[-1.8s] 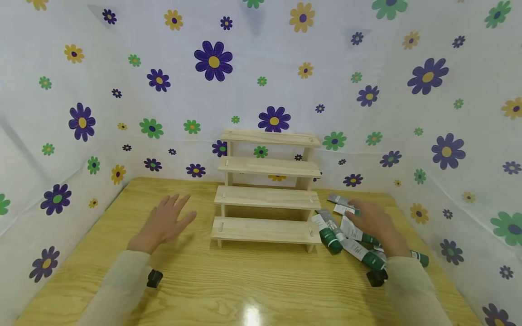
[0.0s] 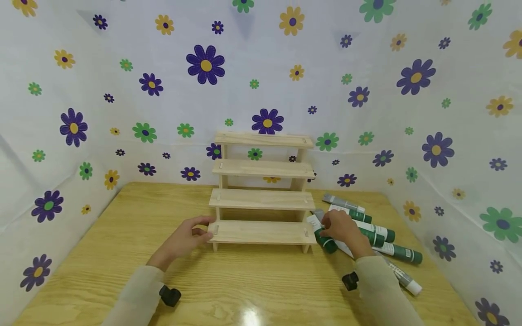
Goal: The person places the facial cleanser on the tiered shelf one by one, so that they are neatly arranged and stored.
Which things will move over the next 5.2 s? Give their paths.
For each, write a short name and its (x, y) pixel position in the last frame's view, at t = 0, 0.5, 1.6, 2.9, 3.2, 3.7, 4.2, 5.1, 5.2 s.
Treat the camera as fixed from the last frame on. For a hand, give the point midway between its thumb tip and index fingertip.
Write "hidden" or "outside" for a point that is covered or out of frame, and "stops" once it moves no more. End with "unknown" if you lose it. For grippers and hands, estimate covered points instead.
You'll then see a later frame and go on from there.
white and green cleanser tube: (322, 234) (321, 233) (323, 230) (331, 192) (335, 187) (331, 171) (315, 148) (288, 123) (282, 121)
right hand: (321, 228) (321, 234) (323, 229) (334, 193) (338, 188) (335, 173) (319, 151) (293, 128) (287, 126)

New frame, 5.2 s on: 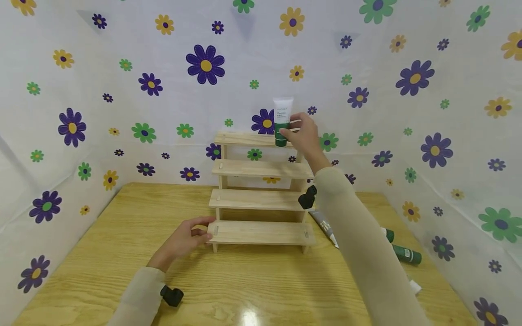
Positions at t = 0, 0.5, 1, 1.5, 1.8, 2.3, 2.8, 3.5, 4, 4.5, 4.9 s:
white and green cleanser tube: (282, 121) (267, 117) (261, 118) (256, 119) stops
right hand: (287, 126) (272, 121) (266, 122) (261, 123) (261, 123) (261, 123) (263, 122) (278, 138) (306, 159) (327, 178) (341, 194)

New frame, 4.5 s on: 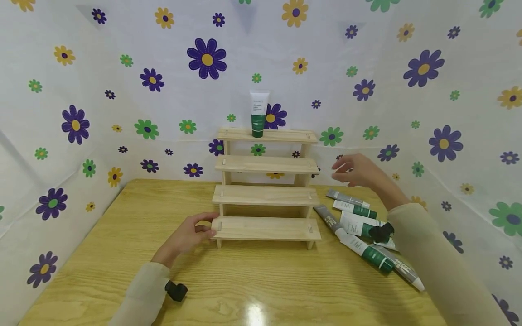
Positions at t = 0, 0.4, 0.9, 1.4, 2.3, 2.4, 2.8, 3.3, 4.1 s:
white and green cleanser tube: (362, 229) (362, 229) (362, 229) (362, 229) (363, 228) (363, 228) (364, 229) (365, 227) (358, 209)
right hand: (332, 173) (346, 190) (357, 210) (364, 222) (369, 227) (368, 227) (370, 228) (371, 227) (365, 210)

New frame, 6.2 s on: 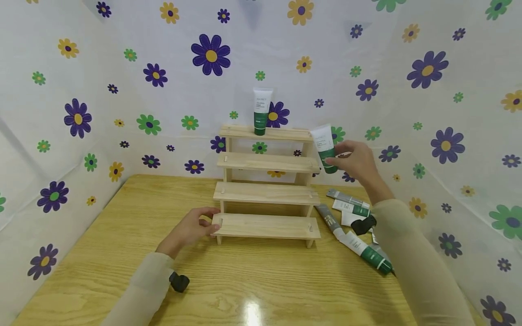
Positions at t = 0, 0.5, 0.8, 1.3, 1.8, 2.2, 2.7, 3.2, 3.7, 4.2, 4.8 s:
white and green cleanser tube: (325, 149) (321, 134) (315, 129) (308, 125) (300, 117) (297, 114) stops
right hand: (329, 155) (323, 141) (319, 136) (311, 132) (302, 126) (300, 123) stops

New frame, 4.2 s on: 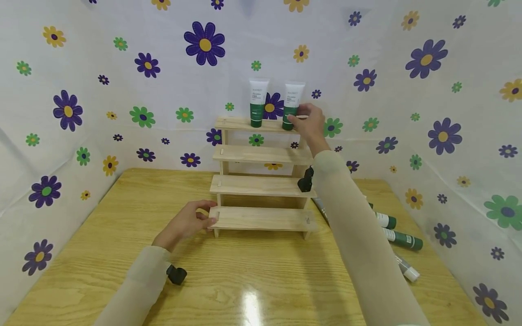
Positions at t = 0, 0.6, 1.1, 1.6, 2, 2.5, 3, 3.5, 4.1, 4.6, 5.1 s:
right hand: (294, 113) (294, 113) (294, 113) (297, 112) (308, 115) (325, 130) (332, 143) (337, 158) (337, 178) (334, 195) (330, 204)

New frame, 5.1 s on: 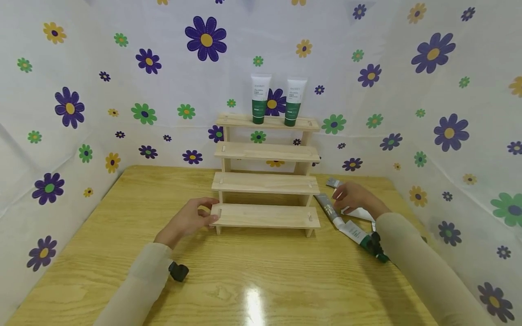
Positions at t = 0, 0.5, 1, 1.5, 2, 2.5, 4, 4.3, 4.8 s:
silver tube with white cap: (329, 211) (329, 211) (327, 210) (329, 206) (332, 188) (337, 168) (300, 140) (289, 135) (274, 130)
right hand: (333, 202) (333, 205) (328, 208) (329, 202) (332, 185) (338, 169) (304, 142) (293, 138) (278, 134)

